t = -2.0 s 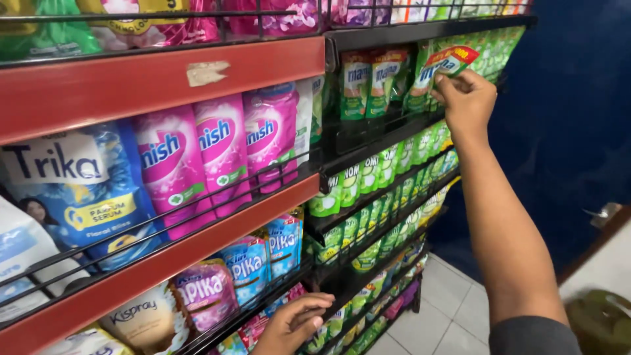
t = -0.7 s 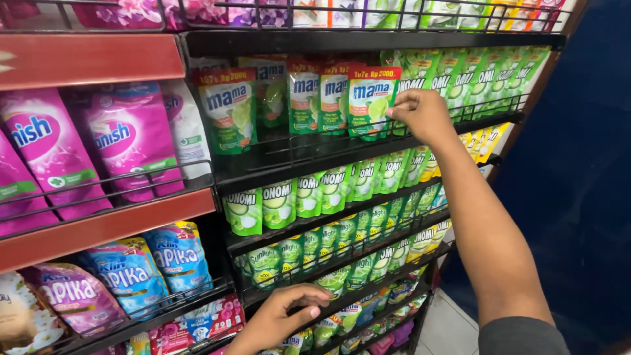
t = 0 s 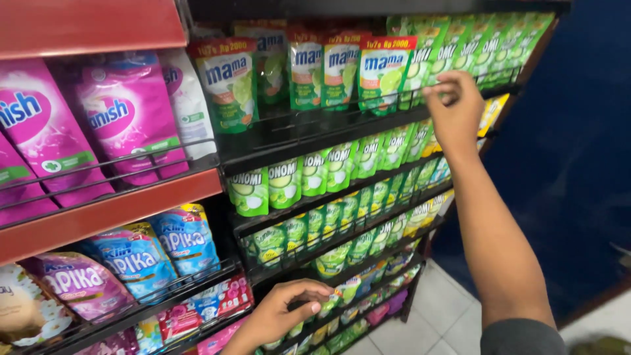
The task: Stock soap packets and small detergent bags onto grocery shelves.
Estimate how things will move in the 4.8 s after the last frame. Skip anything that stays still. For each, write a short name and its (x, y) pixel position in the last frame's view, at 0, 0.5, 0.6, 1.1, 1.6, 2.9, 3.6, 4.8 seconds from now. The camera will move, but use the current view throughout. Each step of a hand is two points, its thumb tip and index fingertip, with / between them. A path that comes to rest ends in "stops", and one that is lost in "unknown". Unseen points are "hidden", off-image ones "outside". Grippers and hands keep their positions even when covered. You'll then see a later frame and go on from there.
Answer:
left hand: (318, 306)/(328, 296) outside outside outside outside outside outside outside
right hand: (426, 89)/(441, 80) outside outside outside outside outside outside outside

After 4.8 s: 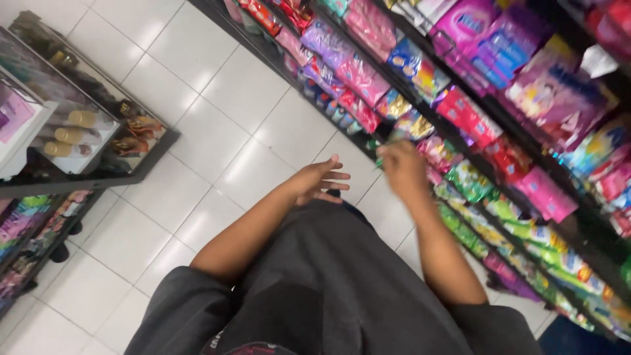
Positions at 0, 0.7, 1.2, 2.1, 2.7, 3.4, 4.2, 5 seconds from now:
green Mama Lemon soap pouch: (380, 153) (295, 72) outside outside outside outside (237, 7) (339, 100)
black handheld barcode scanner: hidden hidden outside (267, 14) (291, 8) outside hidden hidden
left hand: (340, 162)/(343, 163) (296, 70)/(304, 64) outside outside outside outside (218, 14)/(233, 9) (315, 124)/(337, 105)
right hand: (383, 151)/(383, 152) (356, 50)/(358, 44) outside (261, 47)/(263, 27) (277, 44)/(288, 21) outside (229, 30)/(248, 19) (329, 122)/(333, 113)

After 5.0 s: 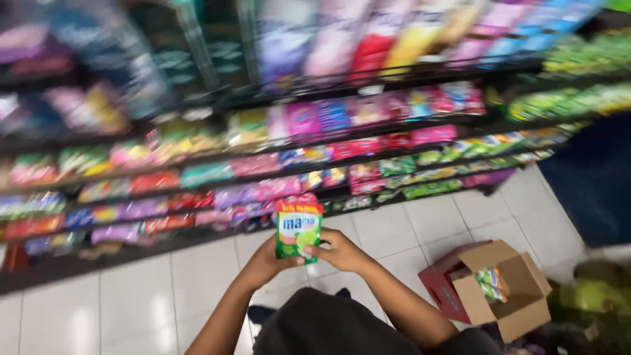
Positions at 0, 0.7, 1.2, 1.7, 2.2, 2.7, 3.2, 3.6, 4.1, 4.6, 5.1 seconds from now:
green Mama Lemon soap pouch: (298, 230) (465, 208) outside outside outside outside outside hidden hidden hidden hidden
left hand: (302, 260)/(298, 232) (438, 222)/(437, 206) (456, 171)/(458, 167) (494, 157)/(497, 153) (577, 122)/(580, 116) (581, 126)/(583, 121) (604, 104)/(606, 99) (589, 169)/(593, 165) (481, 229)/(481, 227) (450, 245)/(449, 242) (443, 248)/(442, 244)
right hand: (307, 247)/(301, 238) (467, 215)/(457, 206) outside outside outside outside outside (560, 180)/(571, 178) (463, 286)/(462, 287) (467, 266)/(470, 268) (464, 254)/(475, 249)

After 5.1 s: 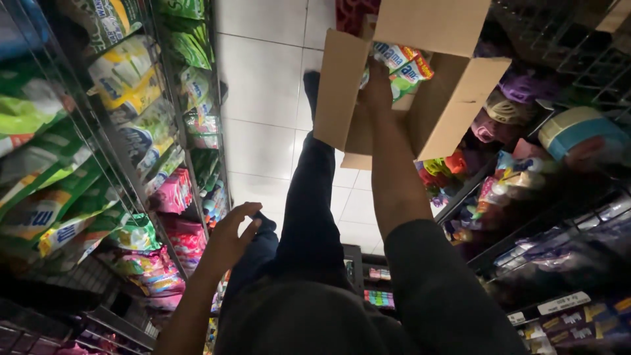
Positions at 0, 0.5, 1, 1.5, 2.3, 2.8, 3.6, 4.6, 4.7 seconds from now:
green Mama Lemon soap pouch: (369, 75) (375, 137) (296, 298) outside outside outside outside outside outside
left hand: (258, 222)/(257, 205) (258, 256)/(257, 238) outside/(189, 338) outside outside outside outside outside outside
right hand: (358, 86)/(369, 57) (382, 132)/(386, 127) (312, 295)/(318, 282) outside outside outside outside outside outside

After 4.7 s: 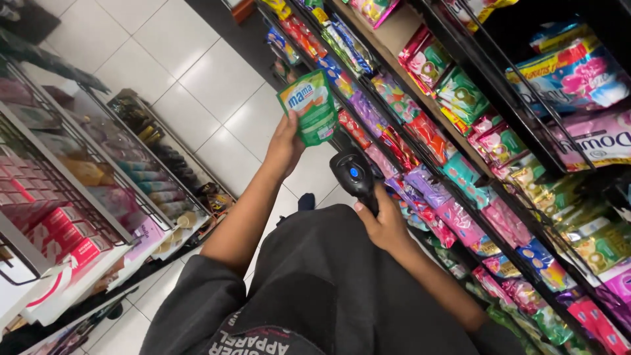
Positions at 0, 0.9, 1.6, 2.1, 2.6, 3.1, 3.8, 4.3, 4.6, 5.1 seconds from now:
green Mama Lemon soap pouch: (310, 108) (321, 99) (322, 113) (326, 146) (331, 147) (337, 148) (337, 147) (340, 144) (348, 136) (364, 135)
black handheld barcode scanner: (356, 179) (352, 188) (362, 186) (363, 185) (365, 191) (367, 193) (367, 193) (388, 198) (493, 205) (570, 208)
left hand: (290, 111)/(308, 99) (301, 90)/(327, 90) (316, 141)/(312, 92) (308, 157)/(331, 121) (311, 155)/(334, 123) (316, 157)/(342, 126) (314, 155)/(343, 124) (323, 150)/(339, 125) (325, 119)/(352, 127) (356, 131)/(377, 141)
right hand: (357, 204)/(364, 184) (341, 212)/(345, 197) (352, 206)/(366, 186) (378, 184)/(366, 171) (380, 190)/(368, 177) (381, 191)/(371, 177) (386, 192)/(372, 178) (405, 212)/(394, 179) (478, 228)/(511, 218) (553, 195)/(575, 204)

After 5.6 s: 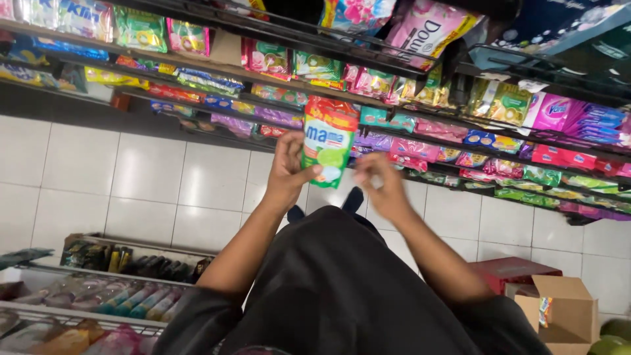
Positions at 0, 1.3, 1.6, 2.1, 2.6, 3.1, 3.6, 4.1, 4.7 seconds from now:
green Mama Lemon soap pouch: (328, 141) (365, 177) (425, 186) outside outside outside outside outside outside
left hand: (320, 168)/(306, 137) (356, 178)/(356, 169) (420, 183)/(421, 178) (543, 190)/(545, 188) outside outside outside outside outside
right hand: (359, 174)/(364, 167) (370, 188)/(369, 177) (438, 190)/(432, 181) outside outside outside outside outside outside

